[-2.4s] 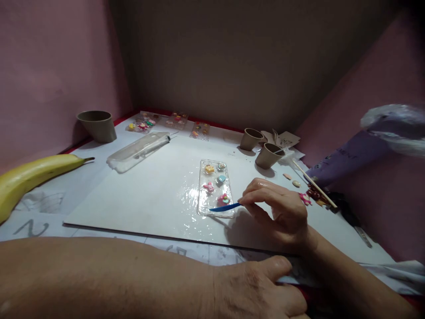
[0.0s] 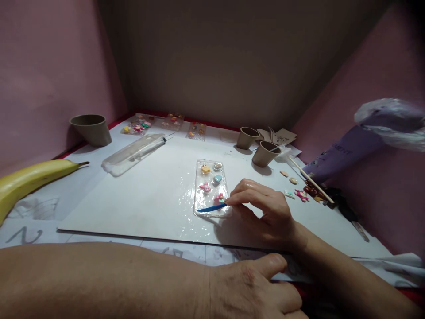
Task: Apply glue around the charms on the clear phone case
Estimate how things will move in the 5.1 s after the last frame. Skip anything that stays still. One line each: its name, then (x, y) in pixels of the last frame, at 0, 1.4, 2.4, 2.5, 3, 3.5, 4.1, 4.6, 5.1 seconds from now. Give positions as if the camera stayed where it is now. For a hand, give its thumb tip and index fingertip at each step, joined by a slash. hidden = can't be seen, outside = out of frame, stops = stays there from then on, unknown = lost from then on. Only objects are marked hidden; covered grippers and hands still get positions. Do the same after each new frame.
blue plastic spatula: (212, 208) (225, 209) (226, 209) (227, 207) (220, 207) (217, 204) (218, 203) (227, 203) (235, 189)
right hand: (238, 205)/(226, 206) (248, 206)/(240, 207) (250, 207)/(241, 208) (249, 206)/(240, 207) (244, 205)/(234, 206) (244, 202)/(232, 202) (244, 203)/(233, 204) (252, 207)/(242, 206) (261, 197)/(253, 194)

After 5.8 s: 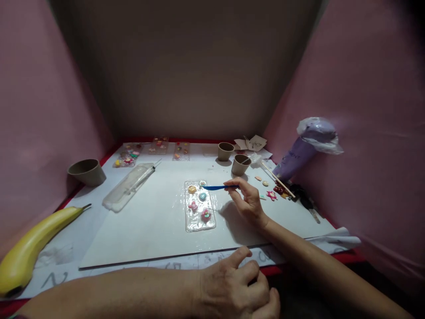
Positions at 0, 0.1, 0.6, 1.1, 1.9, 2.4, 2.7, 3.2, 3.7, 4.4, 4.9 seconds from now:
blue plastic spatula: (220, 188) (217, 187) (215, 171) (217, 171) (216, 174) (215, 173) (215, 177) (213, 176) (210, 178) stops
left hand: (276, 308)/(280, 295) (274, 303)/(278, 291) (264, 281)/(270, 283) (261, 269)/(265, 277) (256, 262)/(257, 270) (257, 251)/(258, 260) (262, 258)/(246, 263) (257, 254)/(242, 264) (256, 252)/(243, 263) (251, 246)/(243, 262) (251, 241)/(242, 258)
right hand: (230, 189)/(225, 186) (226, 188)/(222, 185) (227, 169)/(225, 168) (227, 171)/(225, 169) (225, 175)/(223, 173) (225, 175)/(224, 173) (225, 178)/(222, 174) (224, 178)/(221, 178) stops

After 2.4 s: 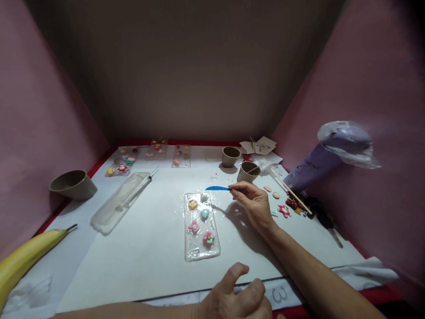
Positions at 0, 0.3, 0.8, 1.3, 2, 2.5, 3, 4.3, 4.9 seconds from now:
blue plastic spatula: (220, 188) (220, 193) (217, 191) (215, 193) (215, 195) (215, 194) (217, 193) (223, 185) (224, 187)
left hand: (276, 303)/(277, 313) (282, 309)/(260, 313) (274, 300)/(255, 312) (273, 297)/(256, 310) (267, 292)/(256, 311) (268, 289)/(256, 308) (266, 288)/(258, 306) (268, 289)/(254, 306) (265, 289)/(258, 309)
right hand: (232, 191)/(230, 188) (231, 194)/(228, 189) (231, 194)/(228, 195) (230, 197)/(227, 198) (230, 198)/(227, 199) (230, 196)/(227, 198) (230, 193)/(227, 195) (234, 186)/(235, 184) (234, 187)/(233, 186)

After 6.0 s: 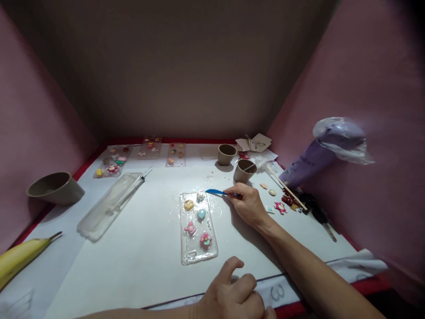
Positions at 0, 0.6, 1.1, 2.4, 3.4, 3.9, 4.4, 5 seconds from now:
blue plastic spatula: (220, 193) (220, 196) (221, 203) (227, 207) (217, 192) (218, 195) (218, 204) (219, 215)
left hand: (262, 294)/(261, 313) (266, 298)/(263, 316) (270, 300)/(264, 315) (269, 303)/(268, 315) (270, 303)/(270, 313) (272, 304)/(269, 314) (268, 303)/(267, 314) (265, 303)/(265, 318)
right hand: (231, 194)/(222, 193) (234, 196)/(224, 196) (234, 199)/(223, 201) (240, 200)/(234, 204) (230, 192)/(223, 192) (230, 192)/(222, 194) (230, 198)/(220, 201) (230, 207)/(221, 212)

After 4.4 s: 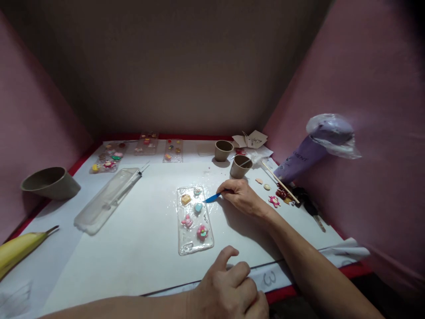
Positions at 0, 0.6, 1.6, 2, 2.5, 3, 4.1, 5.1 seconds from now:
blue plastic spatula: (214, 198) (215, 209) (227, 217) (215, 194) (212, 188) (206, 189) stops
left hand: (260, 287)/(259, 297) (257, 287)/(257, 301) (260, 288)/(258, 299) (260, 282)/(250, 300) (262, 286)/(245, 296) (262, 285)/(245, 298) (260, 278)/(246, 296) (262, 281)/(244, 294)
right hand: (226, 192)/(216, 195) (226, 200)/(217, 205) (234, 209)/(229, 213) (225, 191)/(221, 193) (224, 189)/(217, 188) (220, 190)/(212, 189) stops

